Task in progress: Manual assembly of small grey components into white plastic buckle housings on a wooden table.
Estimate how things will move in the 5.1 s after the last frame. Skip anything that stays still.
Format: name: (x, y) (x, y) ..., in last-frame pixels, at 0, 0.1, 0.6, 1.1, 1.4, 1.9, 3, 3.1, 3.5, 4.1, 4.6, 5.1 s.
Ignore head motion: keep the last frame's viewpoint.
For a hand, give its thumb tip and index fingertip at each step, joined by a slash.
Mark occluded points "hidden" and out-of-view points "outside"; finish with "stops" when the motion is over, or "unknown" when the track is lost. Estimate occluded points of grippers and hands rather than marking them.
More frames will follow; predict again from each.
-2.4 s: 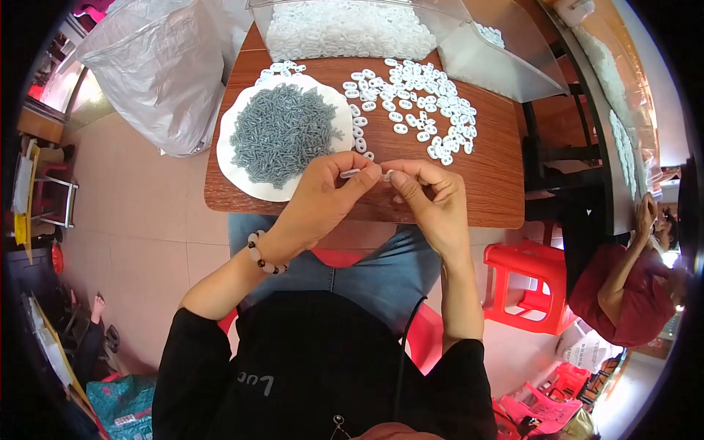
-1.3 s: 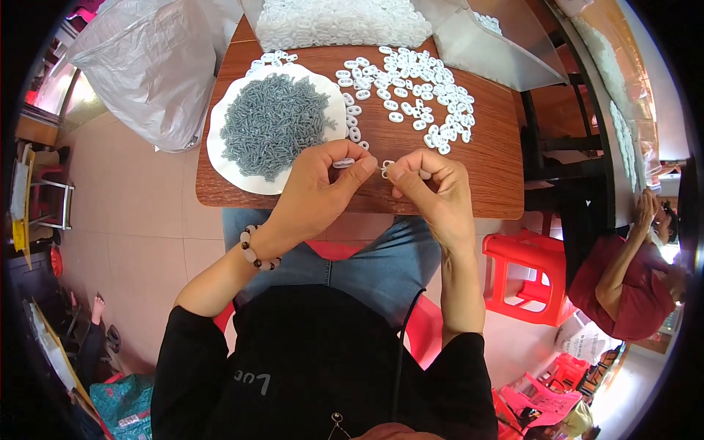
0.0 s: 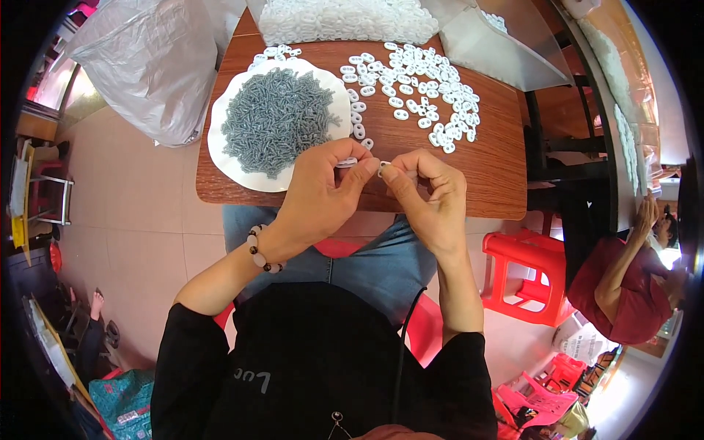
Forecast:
white plastic buckle housing: (383, 168) (382, 168) (380, 168) (393, 162) (396, 163) (412, 158) (413, 166) (414, 165) (419, 164) (409, 169) (406, 167) (404, 165)
white oval two-hole buckle cover: (347, 162) (346, 162) (345, 161) (344, 166) (354, 162) (372, 156) (391, 161) (393, 160) (382, 146) (389, 153) stops
left hand: (374, 166)/(367, 170) (373, 166)/(367, 170) (372, 164)/(365, 169) (375, 153)/(381, 172) (366, 148)/(380, 169) (374, 155)/(391, 146) (382, 166)/(395, 150) (382, 166)/(395, 152) (365, 146)/(378, 140) (372, 154)/(383, 147) stops
right hand: (389, 170)/(390, 178) (388, 172)/(388, 179) (385, 170)/(385, 176) (399, 165)/(399, 173) (401, 164)/(402, 173) (419, 159)/(412, 165) (431, 160)/(415, 170) (431, 160)/(415, 168) (428, 163)/(423, 172) (413, 169)/(415, 182) (411, 167)/(412, 180) (410, 166)/(410, 178)

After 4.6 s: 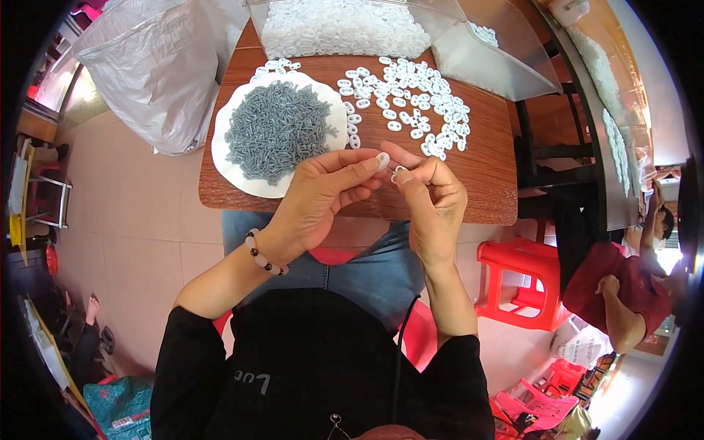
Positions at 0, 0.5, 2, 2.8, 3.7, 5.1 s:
white plastic buckle housing: (398, 174) (397, 172) (396, 173) (394, 173) (395, 192) (408, 202)
white oval two-hole buckle cover: (382, 161) (382, 159) (382, 159) (387, 164) (395, 184) (407, 194)
left hand: (368, 165)/(377, 157) (368, 163)/(377, 155) (368, 163)/(377, 156) (377, 166)/(385, 156) (380, 176)/(389, 175) (389, 196)/(397, 191)
right hand: (403, 174)/(404, 186) (402, 173)/(402, 184) (398, 174)/(405, 186) (390, 182)/(399, 185) (390, 206)/(393, 163) (414, 218)/(387, 177)

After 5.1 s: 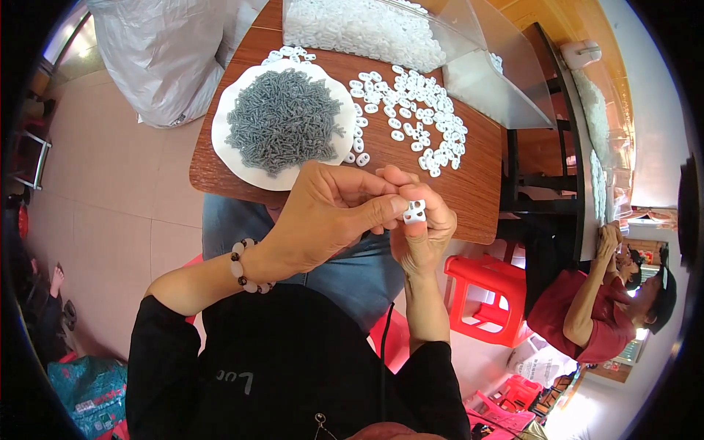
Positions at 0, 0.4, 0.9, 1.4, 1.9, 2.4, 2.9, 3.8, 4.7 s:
white plastic buckle housing: (415, 214) (416, 213) (417, 214) (414, 200) (407, 190) (408, 193) (407, 187) (402, 180) hidden
white oval two-hole buckle cover: (415, 207) (416, 207) (418, 210) (414, 197) (406, 187) (408, 190) (407, 184) (401, 176) hidden
left hand: (399, 206)/(404, 202) (401, 207)/(406, 204) (397, 210)/(405, 203) (394, 202)/(401, 194) (390, 190)/(397, 184) (392, 194)/(398, 187) (391, 197)/(397, 188) (385, 186)/(392, 177) (382, 198)/(384, 202)
right hand: (420, 230)/(396, 187) (419, 229)/(398, 190) (421, 227)/(398, 193) (419, 216)/(395, 180) (424, 202)/(391, 157) (413, 203)/(393, 168) (416, 200)/(391, 171) (414, 190)/(388, 154) (446, 119)/(446, 113)

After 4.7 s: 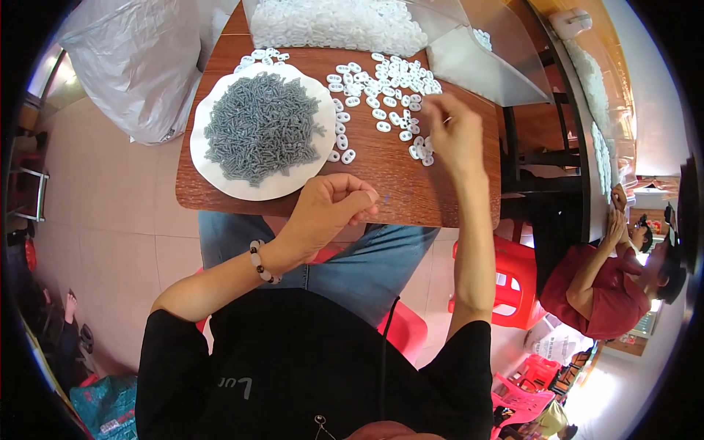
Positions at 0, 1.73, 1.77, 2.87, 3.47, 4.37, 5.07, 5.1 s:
white plastic buckle housing: hidden (403, 132) (403, 132) (387, 191) (379, 195) (380, 194) (393, 202) (393, 202)
right hand: (435, 105)/(435, 98) (407, 127)/(411, 117) (406, 127)/(411, 118) (396, 196)/(390, 188) (397, 197)/(390, 192) (548, 438)/outside (391, 214)/(398, 204) (392, 213)/(398, 204)

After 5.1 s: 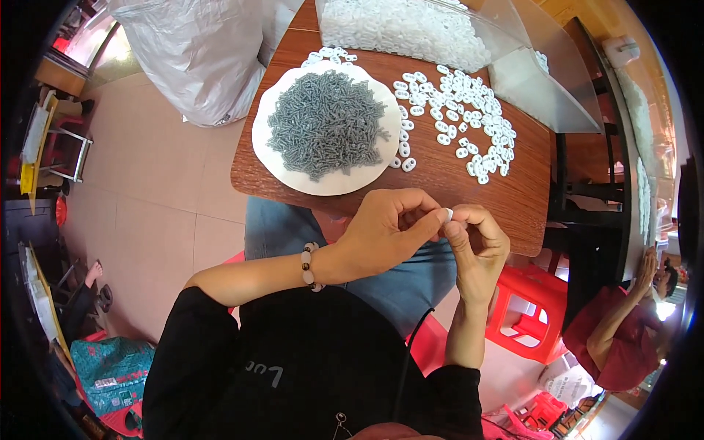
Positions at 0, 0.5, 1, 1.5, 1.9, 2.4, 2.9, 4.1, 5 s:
white plastic buckle housing: (447, 214) (454, 215) (449, 218) (440, 217) (436, 214) (441, 221) (437, 219) stops
small grey pins: hidden hidden (337, 120) (326, 103) (374, 150) (434, 219) hidden (431, 216) (428, 216)
left hand: (440, 218)/(440, 223) (347, 137)/(346, 120) (337, 125)/(325, 123) (327, 102)/(330, 104) (386, 163)/(396, 154) (429, 211)/(445, 191) unknown
right hand: (444, 225)/(451, 218) (460, 220)/(459, 221) (453, 222)/(451, 221) (444, 220)/(443, 220) (442, 216)/(439, 216) (448, 222)/(443, 224) (443, 222)/(439, 221) (442, 222)/(439, 220) (437, 220)/(434, 220)

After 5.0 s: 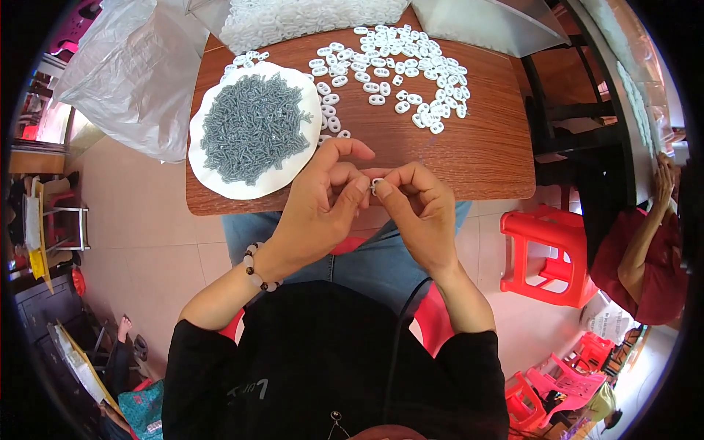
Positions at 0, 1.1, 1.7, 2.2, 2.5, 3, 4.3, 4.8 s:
white plastic buckle housing: (376, 186) (386, 178) (381, 181) (379, 177) (383, 175) (431, 161) (432, 165) (394, 176)
left hand: (366, 182)/(367, 159) (354, 173)/(369, 181) (367, 180)/(375, 178) (363, 173)/(376, 177) (348, 165)/(372, 177) (371, 151)/(371, 133) (363, 164)/(378, 165) (370, 186)/(373, 170)
right hand: (382, 188)/(380, 189) (394, 178)/(388, 180) (388, 186)/(384, 185) (388, 181)/(383, 180) (392, 176)/(386, 178) (441, 165)/(430, 167) (445, 165)/(433, 168) (404, 176)/(396, 182)

